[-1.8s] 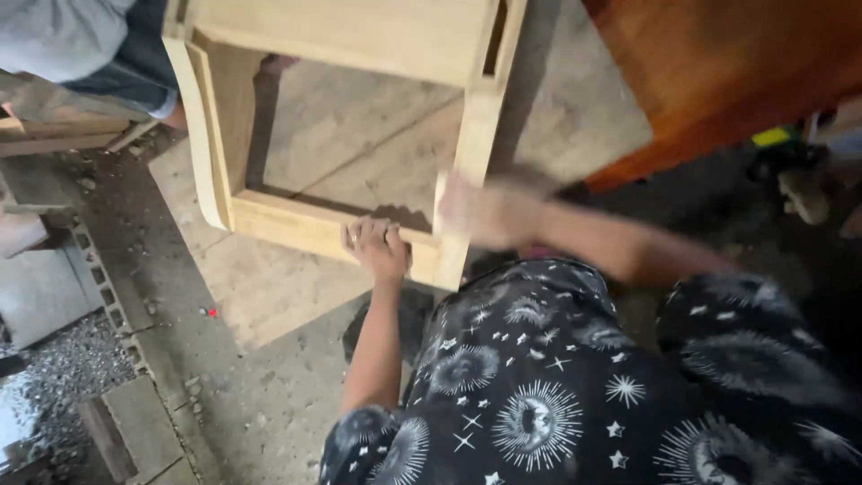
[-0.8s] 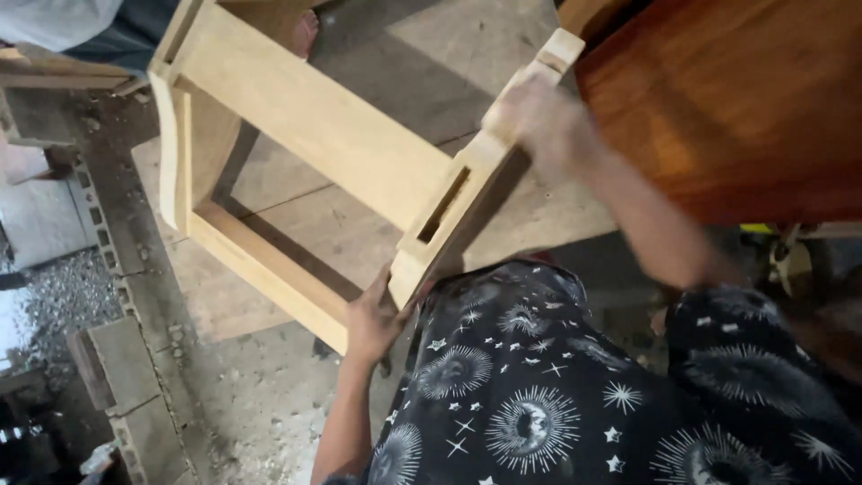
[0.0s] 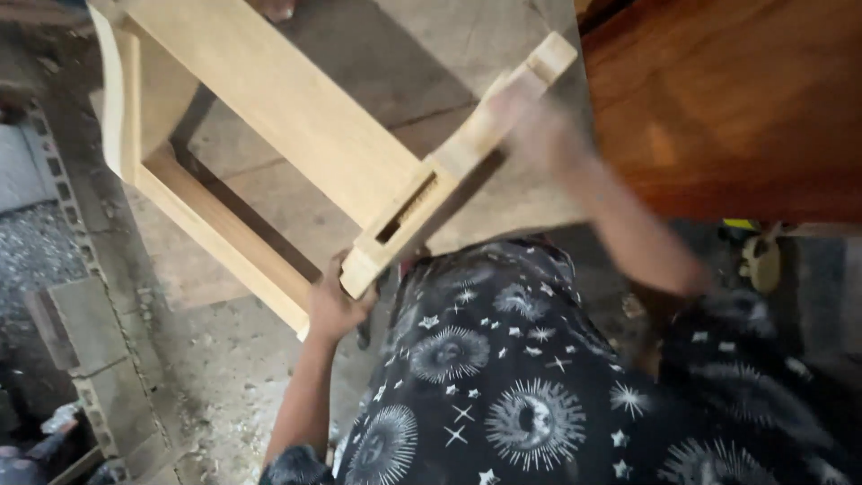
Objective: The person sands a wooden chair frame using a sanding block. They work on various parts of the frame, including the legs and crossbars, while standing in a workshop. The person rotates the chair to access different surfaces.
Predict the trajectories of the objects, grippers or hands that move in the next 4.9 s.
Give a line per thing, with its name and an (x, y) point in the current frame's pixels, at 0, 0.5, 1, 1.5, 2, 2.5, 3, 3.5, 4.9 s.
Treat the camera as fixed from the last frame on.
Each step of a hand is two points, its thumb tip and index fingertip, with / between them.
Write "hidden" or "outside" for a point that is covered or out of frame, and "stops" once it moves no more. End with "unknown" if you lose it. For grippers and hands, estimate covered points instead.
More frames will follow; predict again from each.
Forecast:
light wooden chair frame: (285, 121) (278, 104) (275, 104) (272, 101) (277, 106) (281, 104) (278, 102) (270, 100) (269, 108)
reddish sandpaper sanding block: (509, 102) (517, 78) (450, 122) (454, 130) (516, 77) (468, 142) (491, 104) (588, 29) (458, 152)
left hand: (377, 284)/(352, 246) (376, 279)/(353, 257) (375, 282)/(353, 258) (403, 152)/(406, 148) (424, 144)/(413, 160) (429, 146)/(414, 163) (424, 143)/(415, 164) (430, 148)/(416, 161) (439, 150)/(417, 161)
right hand: (497, 121)/(493, 113) (505, 104)/(503, 95) (452, 133)/(438, 142) (452, 172)/(447, 153) (516, 110)/(507, 102) (478, 157)/(470, 145) (510, 133)/(498, 101) (622, 7)/(599, 15) (464, 155)/(463, 147)

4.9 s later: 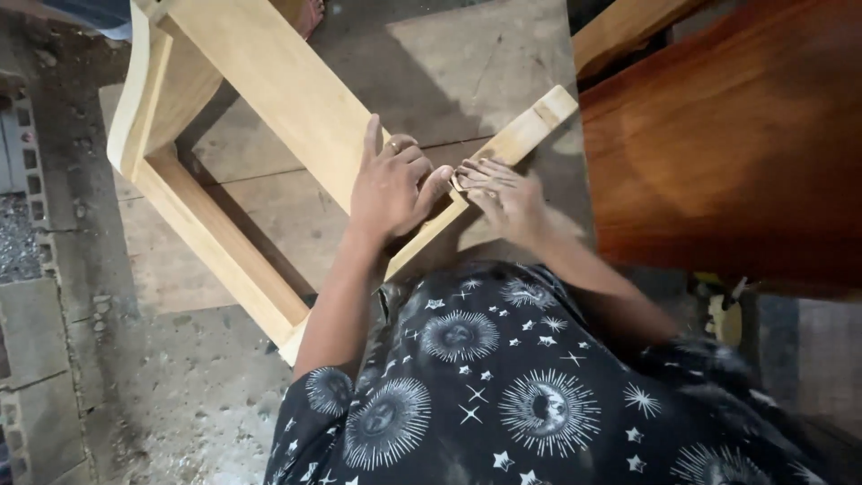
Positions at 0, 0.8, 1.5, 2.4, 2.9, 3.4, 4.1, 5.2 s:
reddish sandpaper sanding block: (469, 176) (536, 113) hidden (544, 128) (553, 128) (562, 128) (595, 91) (572, 108)
left hand: (453, 172)/(428, 182) (431, 161)/(424, 180) (421, 152)/(414, 157) (426, 157)/(415, 159) (427, 156)/(415, 160) (424, 155)/(415, 160) (478, 208)/(462, 165) (474, 210)/(460, 169)
right hand: (474, 180)/(473, 173) (524, 133)/(505, 125) (490, 180)/(480, 169) (530, 152)/(527, 131) (488, 176)/(483, 168) (546, 126)/(533, 120) (606, 82)/(603, 94) (559, 121)/(563, 121)

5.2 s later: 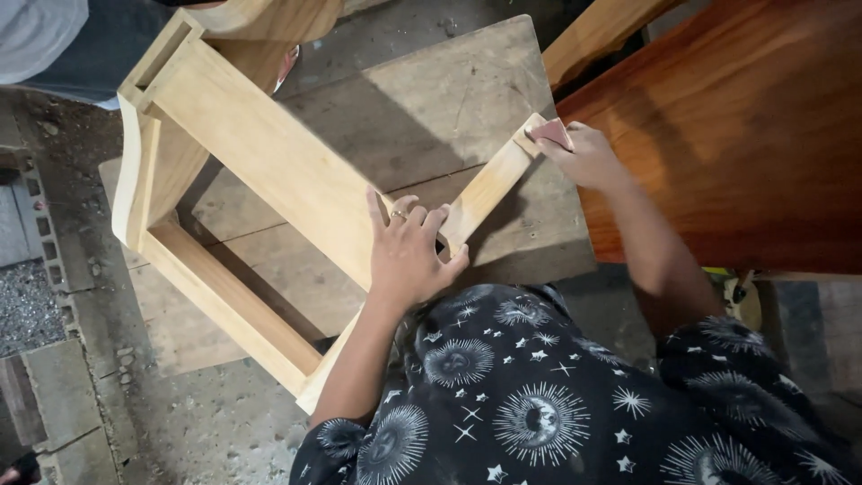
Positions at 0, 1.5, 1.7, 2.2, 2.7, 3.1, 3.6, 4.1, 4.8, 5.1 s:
light wooden chair frame: (283, 182) (282, 176) (278, 173) (275, 169) (274, 177) (279, 179) (277, 170) (276, 165) (279, 172) (271, 168)
reddish sandpaper sanding block: (550, 133) (545, 135) (536, 131) (543, 134) (564, 120) (549, 138) (535, 131) (542, 125) (538, 121) (549, 136)
right hand: (538, 148)/(542, 146) (539, 122)/(563, 149) (527, 131)/(545, 147) (533, 131)/(546, 148) (552, 123)/(564, 136) (535, 133)/(550, 145) (524, 131)/(536, 141) (528, 127)/(542, 139) (532, 121)/(549, 143) (540, 135)/(547, 142)

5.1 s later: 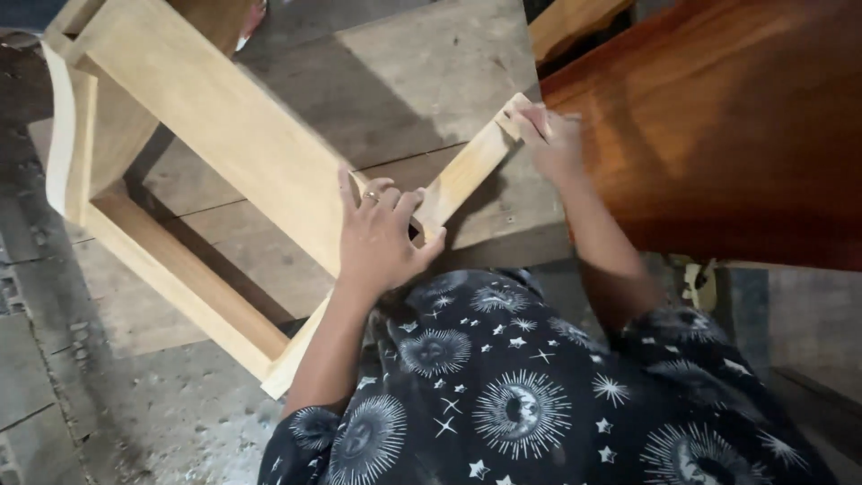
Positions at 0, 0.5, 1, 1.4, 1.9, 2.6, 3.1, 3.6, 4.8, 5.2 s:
light wooden chair frame: (232, 141) (233, 144) (232, 148) (230, 149) (231, 150) (229, 146) (246, 144) (243, 156) (240, 158) (238, 150)
reddish sandpaper sanding block: (535, 119) (522, 104) (521, 106) (548, 105) (542, 112) (518, 103) (539, 98) (544, 109) (541, 119) (538, 95)
left hand: (448, 234)/(423, 197) (447, 233)/(423, 198) (446, 235)/(423, 198) (444, 234)/(423, 197) (444, 236)/(424, 197) (443, 233)/(423, 195) (443, 234)/(422, 195) (446, 233)/(421, 197) (447, 232)/(436, 213) (445, 230)/(436, 212)
right hand: (526, 117)/(533, 124) (511, 108)/(520, 109) (512, 111)/(517, 105) (519, 107)/(535, 106) (519, 102)/(532, 106) (513, 105)/(512, 107) (515, 99)/(518, 106) (528, 99)/(534, 116) (529, 104)/(530, 114) (520, 99)/(532, 112)

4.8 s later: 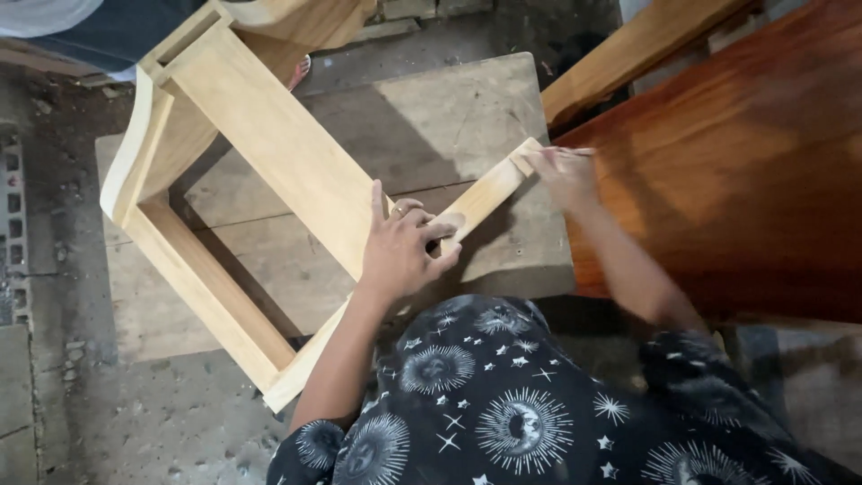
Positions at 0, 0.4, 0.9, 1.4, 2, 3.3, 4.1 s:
reddish sandpaper sanding block: (547, 158) (545, 138) (534, 148) (530, 144) (527, 146) (516, 172) (465, 211)
left hand: (460, 247)/(451, 230) (459, 245)/(451, 229) (458, 246)/(451, 229) (455, 243)/(448, 226) (457, 244)/(449, 226) (459, 247)/(443, 192) (445, 236)/(439, 187)
right hand: (537, 144)/(537, 154) (530, 140)/(539, 153) (523, 149)/(524, 152) (533, 164)/(521, 152) (521, 149)/(524, 152) (506, 179)/(507, 175) (508, 161)/(516, 169)

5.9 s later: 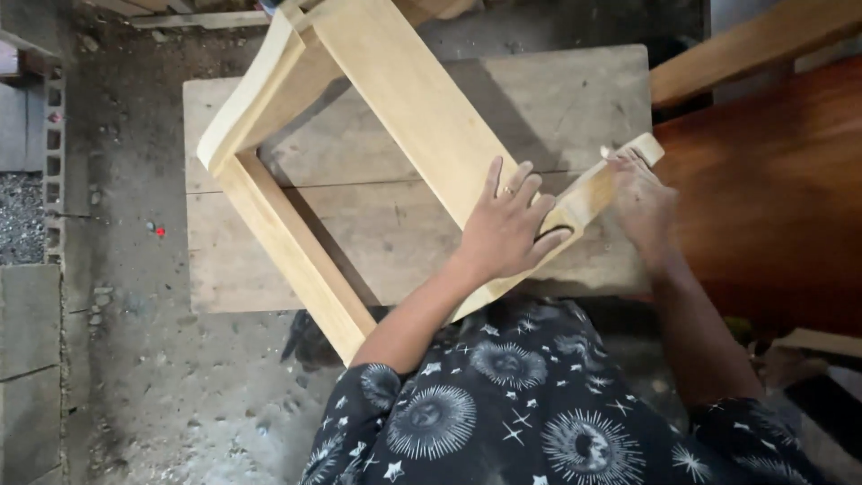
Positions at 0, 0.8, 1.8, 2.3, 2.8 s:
light wooden chair frame: (424, 124) (413, 131) (415, 139) (406, 136) (412, 132)
reddish sandpaper sanding block: (622, 160) (454, 80) outside (515, 167) (424, 155)
left hand: (566, 240)/(546, 205) (417, 113)/(362, 110) (411, 114)/(372, 103) (507, 188)/(514, 169) (440, 162)/(395, 145)
right hand: (614, 174)/(610, 165) (429, 55)/(455, 103) outside/(400, 30) (499, 186)/(489, 176) (489, 209)/(504, 141)

